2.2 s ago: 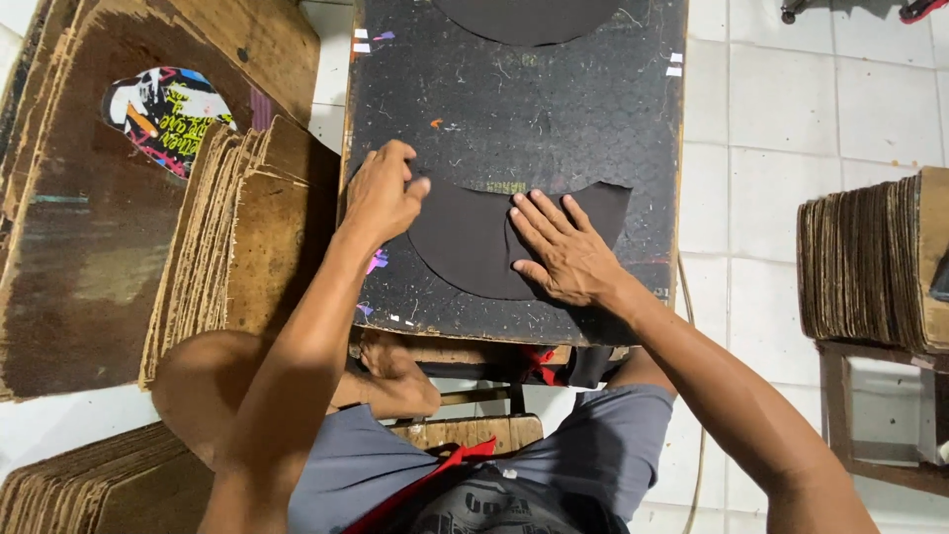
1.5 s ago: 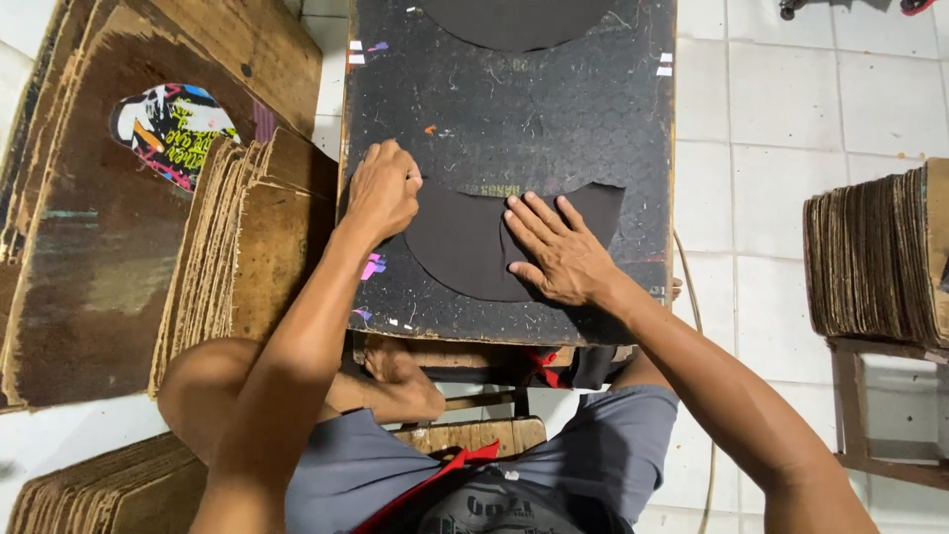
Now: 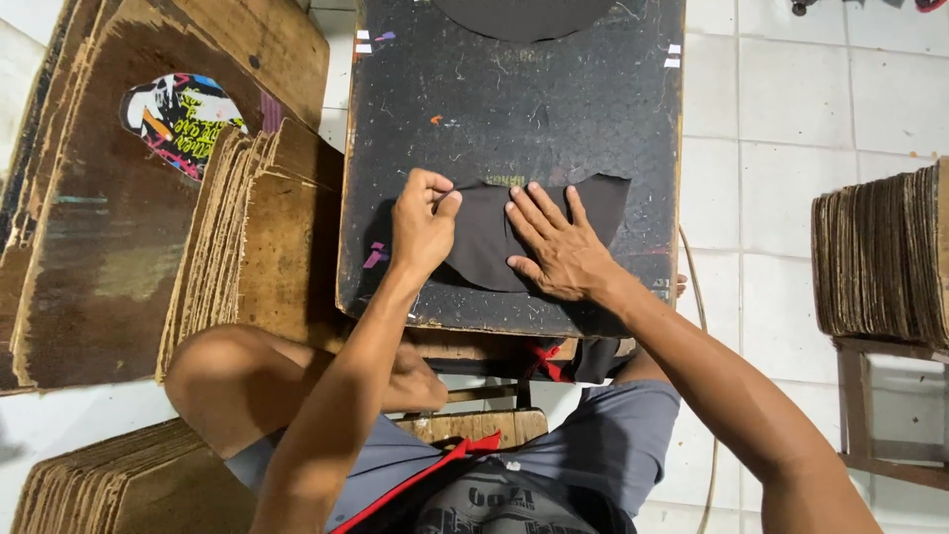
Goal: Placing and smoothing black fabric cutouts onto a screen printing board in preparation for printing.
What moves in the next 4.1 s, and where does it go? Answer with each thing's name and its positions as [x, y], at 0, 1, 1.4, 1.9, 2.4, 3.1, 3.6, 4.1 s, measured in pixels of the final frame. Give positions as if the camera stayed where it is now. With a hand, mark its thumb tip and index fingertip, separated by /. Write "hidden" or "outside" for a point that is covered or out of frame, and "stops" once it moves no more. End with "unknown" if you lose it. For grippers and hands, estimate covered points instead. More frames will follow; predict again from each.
red fabric strip: [418, 476] [418, 476] [418, 476] [418, 476] [418, 476] [418, 476] [418, 476] [392, 509]
left hand: [454, 195]/[447, 184] [475, 206]/[468, 163] [453, 204]/[460, 164] [425, 176]/[427, 162] [404, 165]/[399, 149] [474, 205]/[420, 162] [551, 311]/[496, 247] [483, 272]/[461, 224]
right hand: [509, 261]/[506, 206] [499, 280]/[486, 234] [497, 270]/[486, 224] [446, 306]/[447, 242] [411, 261]/[414, 202] [570, 225]/[580, 168] [546, 201]/[562, 130] [453, 498]/[438, 464]

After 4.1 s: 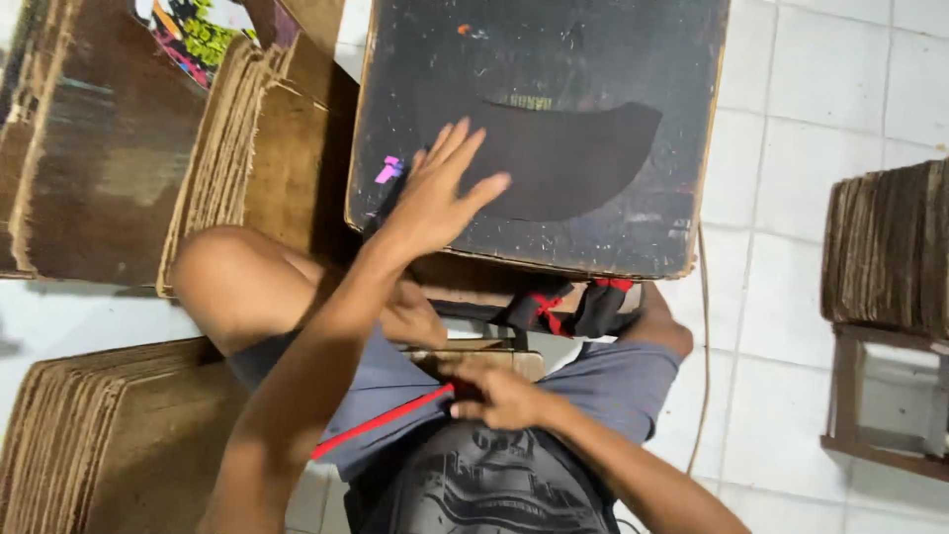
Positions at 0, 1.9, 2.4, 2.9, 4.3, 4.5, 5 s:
red fabric strip: [385, 418] [520, 37] [520, 37] hidden hidden hidden hidden
black fabric bundle with red tie: hidden [646, 229] [646, 229] [645, 233] [608, 295] [596, 290] [666, 363]
right hand: [449, 406]/[436, 375] [553, 316]/[554, 314] [599, 305]/[597, 305] [648, 234]/[654, 234] [704, 330]/[725, 302] [699, 333]/[717, 315] [659, 364]/[684, 366]

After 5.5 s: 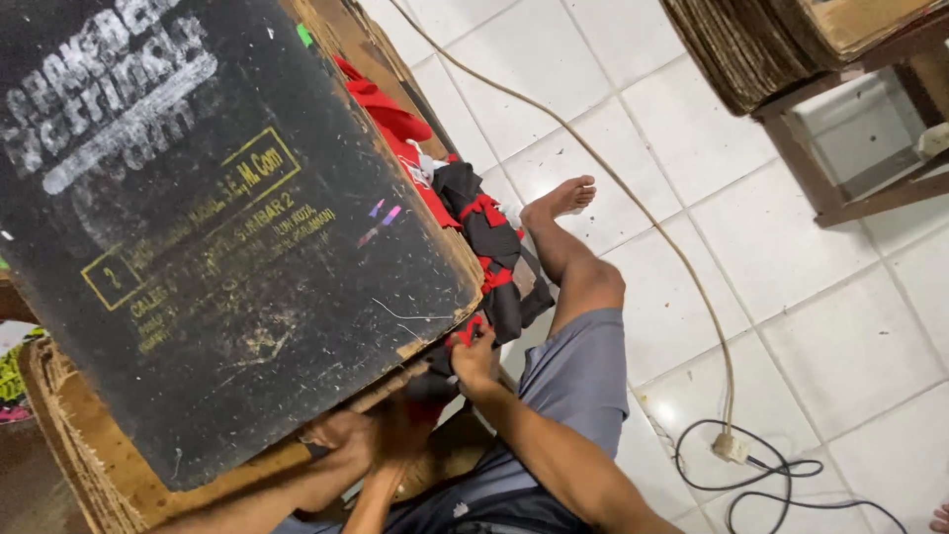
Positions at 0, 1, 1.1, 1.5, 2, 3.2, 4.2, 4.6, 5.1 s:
black fabric bundle with red tie: [466, 338] [439, 369] stops
folded stack of black fabric cutouts: [427, 393] [401, 418] [391, 419] [375, 411] [423, 392] [394, 332] [384, 301] [517, 505] [389, 520]
red fabric tie strip: [455, 380] [437, 502] [433, 509] [429, 499] [435, 478] outside outside outside outside
left hand: [435, 414]/[414, 412] [394, 505]/[385, 432] [383, 507]/[374, 434] [369, 484]/[365, 420] [386, 470]/[395, 401] [352, 411]/[316, 382] [297, 355]/[319, 322] outside/[508, 513] outside
right hand: [459, 341]/[478, 330] [515, 500]/[507, 449] [521, 508]/[516, 456] [548, 490]/[526, 422] [568, 421]/[557, 393] [356, 526]/[333, 505] outside [585, 517]/[578, 503] [760, 433]/[738, 410]

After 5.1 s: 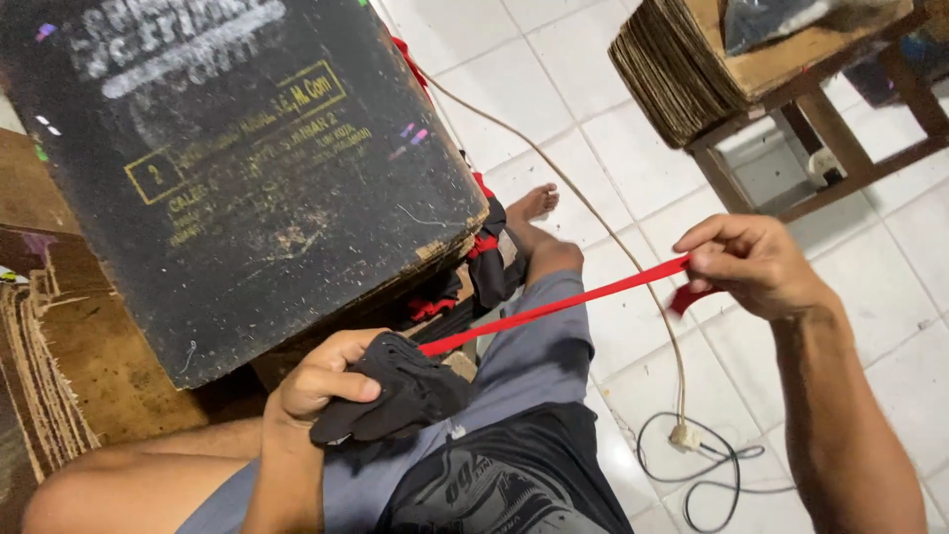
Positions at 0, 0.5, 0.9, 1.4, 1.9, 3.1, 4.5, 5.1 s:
folded stack of black fabric cutouts: [393, 393] [388, 402] [449, 325] [506, 297] [555, 265] [551, 310] stops
red fabric tie strip: [564, 306] [507, 384] stops
black fabric cutout: hidden hidden hidden hidden hidden hidden [427, 273] [248, 194]
left hand: [377, 389]/[414, 366] [401, 375]/[392, 355] [370, 297]/[451, 283] [472, 272]/[500, 268] [524, 276]/[513, 255] [468, 319]/[469, 318] [395, 283]/[390, 281] [125, 201]/[125, 189]
right hand: [692, 267]/[676, 256] [596, 358]/[599, 332] [452, 377]/[464, 313] [548, 332]/[549, 310] [613, 288]/[623, 262] [577, 288]/[579, 278] [446, 208]/[428, 199] [311, 93]/[307, 84]

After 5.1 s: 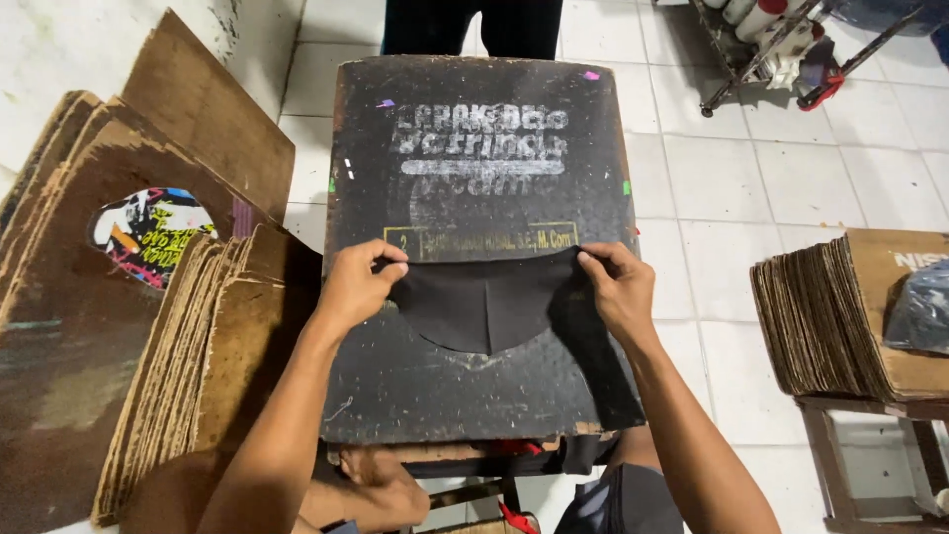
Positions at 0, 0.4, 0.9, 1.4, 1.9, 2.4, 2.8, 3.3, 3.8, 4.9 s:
black fabric cutout: [488, 303] [484, 217] [481, 131] [482, 115] [477, 107] [486, 113] stops
left hand: [401, 265]/[405, 255] [399, 181]/[401, 170] [402, 84]/[400, 77] [402, 73]/[401, 66] [452, 78]/[444, 61] [515, 123]/[471, 85] [532, 191]/[492, 164] [652, 458]/[633, 385] [695, 500]/[661, 439] outside/[720, 533]
right hand: [584, 253]/[585, 246] [575, 173]/[578, 168] [558, 81]/[561, 80] [562, 70]/[564, 67] [496, 121]/[500, 89] [530, 99]/[547, 71] [729, 338]/[752, 326] [686, 508]/[686, 499] [682, 502]/[683, 492] outside

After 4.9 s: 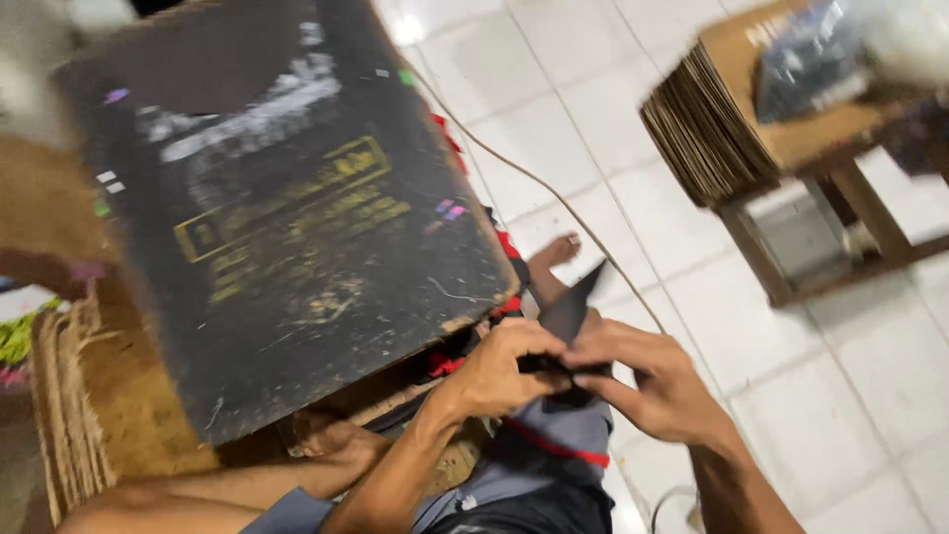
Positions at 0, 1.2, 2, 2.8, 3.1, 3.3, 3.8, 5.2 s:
black fabric cutout: [571, 314] [354, 353] [337, 318] [334, 285] [335, 284] [314, 283] [341, 273] [341, 273]
left hand: [566, 384]/[561, 366] [332, 326]/[329, 309] [242, 333]/[244, 321] [226, 287]/[221, 281] [225, 282]/[218, 278] [261, 283]/[243, 267] [340, 287]/[266, 256] [533, 398]/[503, 349]
right hand: [577, 381]/[565, 359] [365, 330]/[347, 318] [409, 236]/[411, 230] [397, 194]/[406, 189] [399, 191]/[405, 187] [346, 273]/[331, 239] [389, 234]/[388, 186] [613, 352]/[610, 342]

